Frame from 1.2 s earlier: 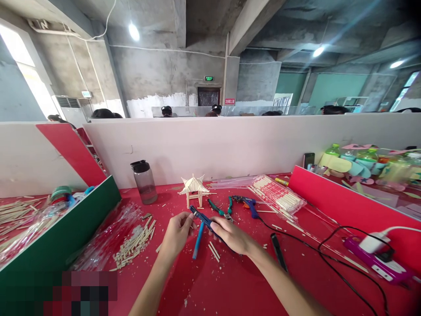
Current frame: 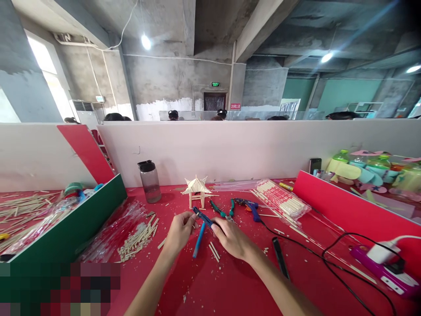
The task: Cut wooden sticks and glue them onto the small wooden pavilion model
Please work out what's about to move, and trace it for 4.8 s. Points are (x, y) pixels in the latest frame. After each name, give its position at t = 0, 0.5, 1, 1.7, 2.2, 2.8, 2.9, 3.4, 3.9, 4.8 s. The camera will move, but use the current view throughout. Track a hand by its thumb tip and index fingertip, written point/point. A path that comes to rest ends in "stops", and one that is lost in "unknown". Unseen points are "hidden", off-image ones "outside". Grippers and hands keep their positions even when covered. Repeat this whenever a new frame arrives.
blue-handled cutter: (212, 225) (211, 223) (212, 224) (212, 225) (212, 224) (211, 224) (211, 224) (212, 224) (231, 220) (237, 241)
short wooden stick: (195, 217) (194, 215) (196, 217) (195, 218) (195, 217) (195, 217) (195, 217) (196, 218) (194, 216) (183, 200)
left hand: (199, 214)/(198, 226) (198, 212)/(196, 224) (200, 213)/(201, 223) (198, 213)/(199, 227) (199, 213)/(199, 228) (199, 214)/(200, 225) (198, 214)/(200, 225) (199, 214)/(201, 225) (196, 214)/(197, 215) (184, 195)/(180, 197)
right hand: (212, 223)/(212, 232) (213, 219)/(213, 231) (213, 222)/(215, 234) (213, 224)/(216, 234) (213, 224)/(214, 233) (213, 224)/(216, 235) (213, 224)/(216, 235) (214, 224)/(216, 234) (230, 222)/(234, 221) (223, 215)/(222, 212)

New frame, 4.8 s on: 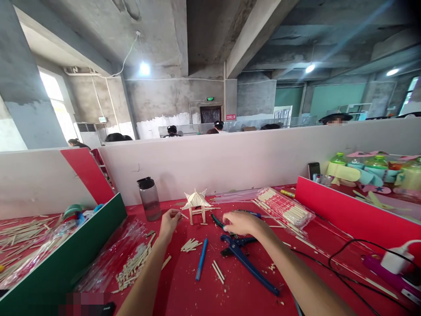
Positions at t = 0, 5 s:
left hand: (184, 210)/(180, 212) (190, 218)/(197, 215)
right hand: (226, 229)/(224, 225) (193, 228)/(195, 223)

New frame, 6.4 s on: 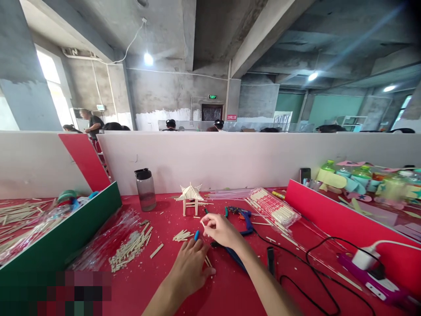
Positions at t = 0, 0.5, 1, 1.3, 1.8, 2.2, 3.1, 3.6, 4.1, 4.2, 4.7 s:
blue-handled cutter: (233, 255) (233, 255) (233, 255) (233, 255) (233, 255) (233, 255) (233, 255) (233, 255) (233, 255) (233, 255) (224, 226)
short wooden stick: (203, 224) (206, 230) (204, 232) (203, 232) (203, 229) (203, 226) (201, 232) (200, 231) (195, 231) (195, 231) (192, 230)
short wooden stick: (205, 248) (203, 232) (201, 233) (201, 233) (202, 232) (202, 228) (200, 234) (199, 233) (197, 230) stops
left hand: (213, 268)/(212, 252) (203, 241)/(206, 222) (202, 242)/(203, 223) (202, 241)/(202, 220) (201, 239)/(203, 227) (203, 234)/(201, 225) (205, 238)/(202, 242) (205, 235)/(203, 239) (201, 235)/(197, 241) (200, 235)/(197, 241) (197, 236)/(195, 242)
right hand: (206, 229)/(201, 224) (204, 230)/(204, 227) (201, 231)/(200, 231) (202, 229)/(200, 229) (202, 228)/(200, 228) (202, 225)/(201, 227) (199, 226)/(200, 225) (198, 227)/(199, 226) (223, 241)/(223, 226) (229, 258)/(228, 230) (221, 230)/(219, 225)

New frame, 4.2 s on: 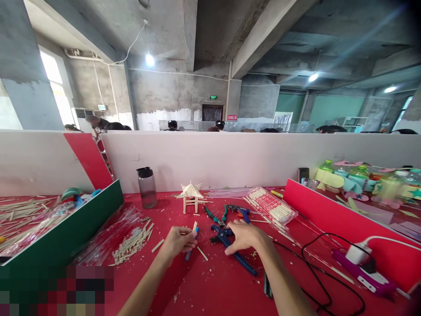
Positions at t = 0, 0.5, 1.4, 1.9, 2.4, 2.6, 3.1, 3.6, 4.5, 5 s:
blue-handled cutter: (232, 250) (222, 223) (212, 232) (210, 231) (211, 232) (211, 232) (208, 231) (205, 230) stops
right hand: (228, 254)/(227, 228) (220, 226)/(218, 223) (215, 232)/(208, 228) stops

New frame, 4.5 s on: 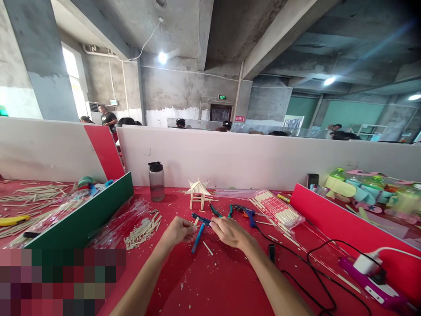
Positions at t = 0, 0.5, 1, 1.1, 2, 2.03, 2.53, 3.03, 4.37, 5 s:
blue-handled cutter: (212, 225) (213, 226) (215, 225) (215, 225) (213, 225) (213, 225) (213, 225) (214, 227) (234, 261) (228, 255)
short wooden stick: (196, 222) (197, 223) (196, 221) (196, 222) (197, 223) (197, 224) (198, 224) (199, 226) (182, 242) (182, 242)
short wooden stick: (197, 221) (198, 222) (197, 220) (197, 221) (199, 222) (199, 223) (199, 223) (203, 227) hidden (187, 201)
left hand: (202, 226)/(196, 235) (203, 228)/(197, 236) (202, 226)/(197, 234) (202, 225)/(197, 235) (203, 227)/(199, 235) (203, 227)/(199, 235) (204, 229)/(198, 236) (203, 230)/(200, 237) (178, 241)/(180, 241) (185, 202)/(187, 203)
right hand: (211, 222)/(214, 231) (212, 223)/(215, 231) (213, 221)/(216, 231) (213, 220)/(216, 231) (213, 222)/(215, 231) (213, 222)/(215, 230) (212, 222)/(215, 230) (214, 223)/(218, 236) (221, 250)/(222, 230) (217, 204)/(214, 203)

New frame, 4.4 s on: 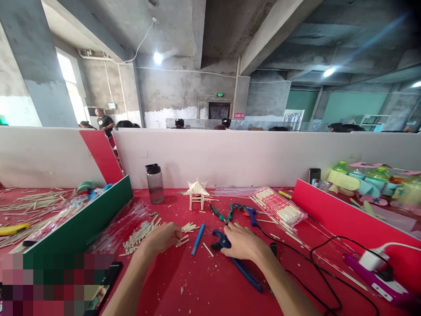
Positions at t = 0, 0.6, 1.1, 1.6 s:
left hand: (177, 243)/(180, 244) (184, 203)/(186, 204) unknown
right hand: (221, 251)/(223, 231) (216, 204)/(214, 203) (204, 200)/(200, 199) (202, 202)/(199, 203)

